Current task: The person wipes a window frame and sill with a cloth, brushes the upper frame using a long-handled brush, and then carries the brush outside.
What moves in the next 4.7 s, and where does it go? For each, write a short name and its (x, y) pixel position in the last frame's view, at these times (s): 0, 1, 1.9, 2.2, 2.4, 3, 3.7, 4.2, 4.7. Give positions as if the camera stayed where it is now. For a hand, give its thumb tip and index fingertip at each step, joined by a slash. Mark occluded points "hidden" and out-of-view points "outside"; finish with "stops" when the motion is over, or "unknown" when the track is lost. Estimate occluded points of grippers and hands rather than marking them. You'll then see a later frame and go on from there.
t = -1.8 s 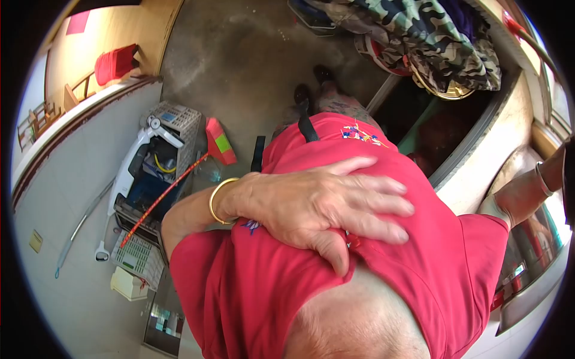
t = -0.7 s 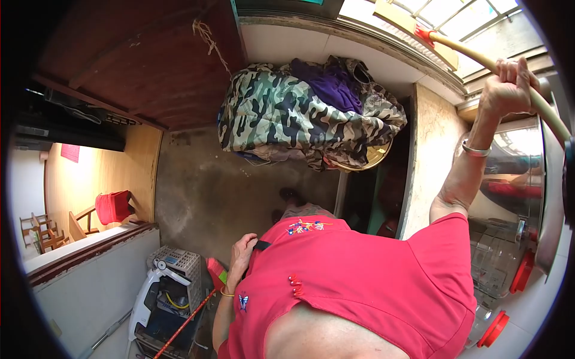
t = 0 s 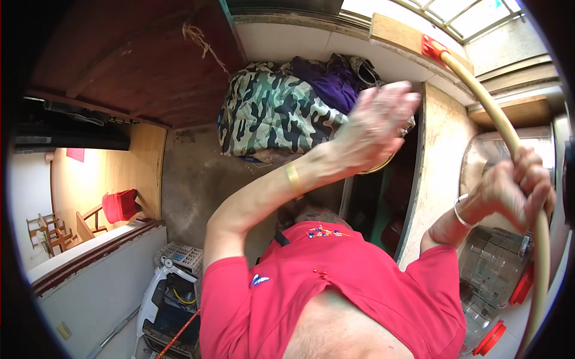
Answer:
long-handled wooden scrub brush: (505, 127) (363, 137) (351, 123) (339, 125) (339, 114) (345, 107) (393, 153) (362, 142) (414, 142)
left hand: (395, 139)/(411, 100) (325, 84)/(325, 77) (318, 73)/(318, 66) (289, 69)/(289, 65) (296, 65)/(295, 64) (298, 60)/(298, 56) (370, 104)/(367, 101) (313, 87)/(312, 87) (381, 87)/(382, 83)
right hand: (548, 185)/(528, 197) (382, 199)/(397, 189) (363, 183)/(380, 184) (361, 182)/(379, 178) (357, 157)/(375, 157) (362, 150)/(376, 146) (410, 220)/(428, 222) (377, 179)/(396, 175) (419, 181)/(436, 185)

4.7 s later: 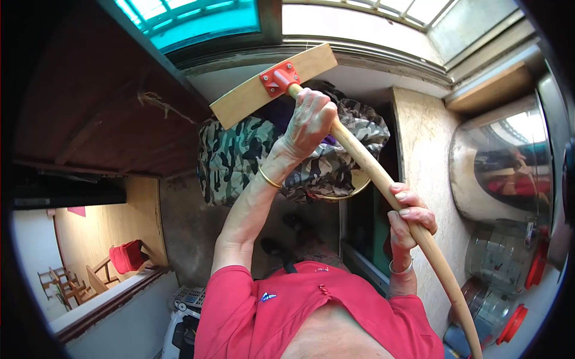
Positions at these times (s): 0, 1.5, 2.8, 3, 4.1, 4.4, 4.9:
long-handled wooden scrub brush: (376, 172) (392, 295) (103, 286) (92, 266) (134, 206) (119, 213) (88, 225)
left hand: (333, 117)/(332, 113) (394, 242)/(396, 241) (158, 300)/(153, 298) (152, 299)/(152, 298) (140, 266)/(142, 265) (130, 260)/(132, 260) (112, 267)/(117, 267)
right hand: (387, 213)/(405, 217) (381, 336)/(388, 341) (107, 299)/(105, 283) (91, 270)/(93, 263) (136, 229)/(138, 228) (125, 239)/(128, 237) (96, 248)/(97, 245)

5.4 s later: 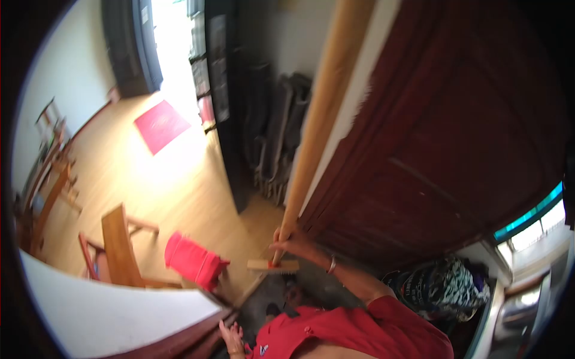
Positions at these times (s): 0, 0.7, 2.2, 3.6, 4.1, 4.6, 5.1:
long-handled wooden scrub brush: (291, 215) (227, 169) (138, 100) (134, 92) (151, 74) (153, 63) (162, 56)
left hand: (218, 320)/(225, 320) (215, 328)/(217, 329) (131, 169)/(135, 169) (134, 90)/(133, 91) (137, 72)/(137, 74) (142, 51)/(141, 58) (155, 43)/(152, 49)
right hand: (273, 246)/(277, 243) (217, 187)/(225, 184) (134, 104)/(137, 102) (173, 78)/(176, 76) (156, 73)/(159, 74) (166, 76)/(167, 75) (169, 70)/(170, 69)

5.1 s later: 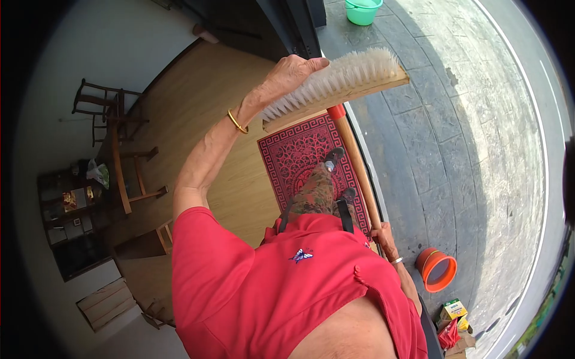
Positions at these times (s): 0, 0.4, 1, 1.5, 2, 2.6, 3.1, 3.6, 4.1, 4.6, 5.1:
long-handled wooden scrub brush: (358, 163) (388, 124) (439, 160) (471, 188) (479, 171) (521, 184) (559, 199) (551, 214) (542, 256) (536, 279) (516, 288)
left hand: (326, 61)/(305, 81) (384, 21)/(372, 34) (408, 63)/(408, 65) (405, 92)/(402, 95) (446, 74)/(443, 77) (486, 90)/(483, 92) (531, 186)/(533, 188) (538, 215)/(538, 216) (528, 253)/(528, 255) (526, 275)/(526, 277) (518, 275)/(516, 278)
right hand: (369, 234)/(373, 234) (378, 211)/(381, 214) (420, 184)/(419, 190) (446, 194)/(444, 197) (442, 166)/(440, 168) (509, 180)/(504, 179) (559, 200)/(556, 208) (561, 216)/(561, 220) (554, 258)/(554, 254) (548, 277)/(547, 276) (527, 270)/(522, 271)

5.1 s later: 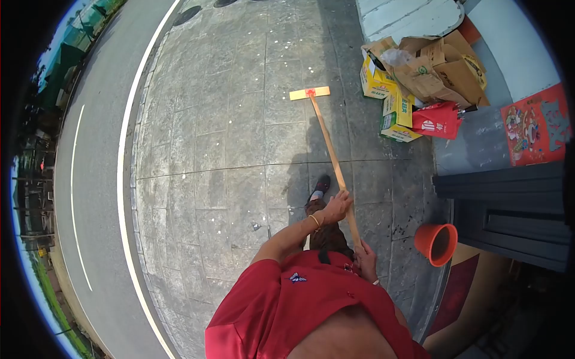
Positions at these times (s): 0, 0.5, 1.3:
long-handled wooden scrub brush: (333, 157) (326, 46) (309, 21)
left hand: (345, 206)/(350, 200) (300, 113)/(301, 114) (312, 42)/(314, 45)
right hand: (356, 247)/(359, 238) (351, 85)/(351, 87) (348, 30)/(351, 33)

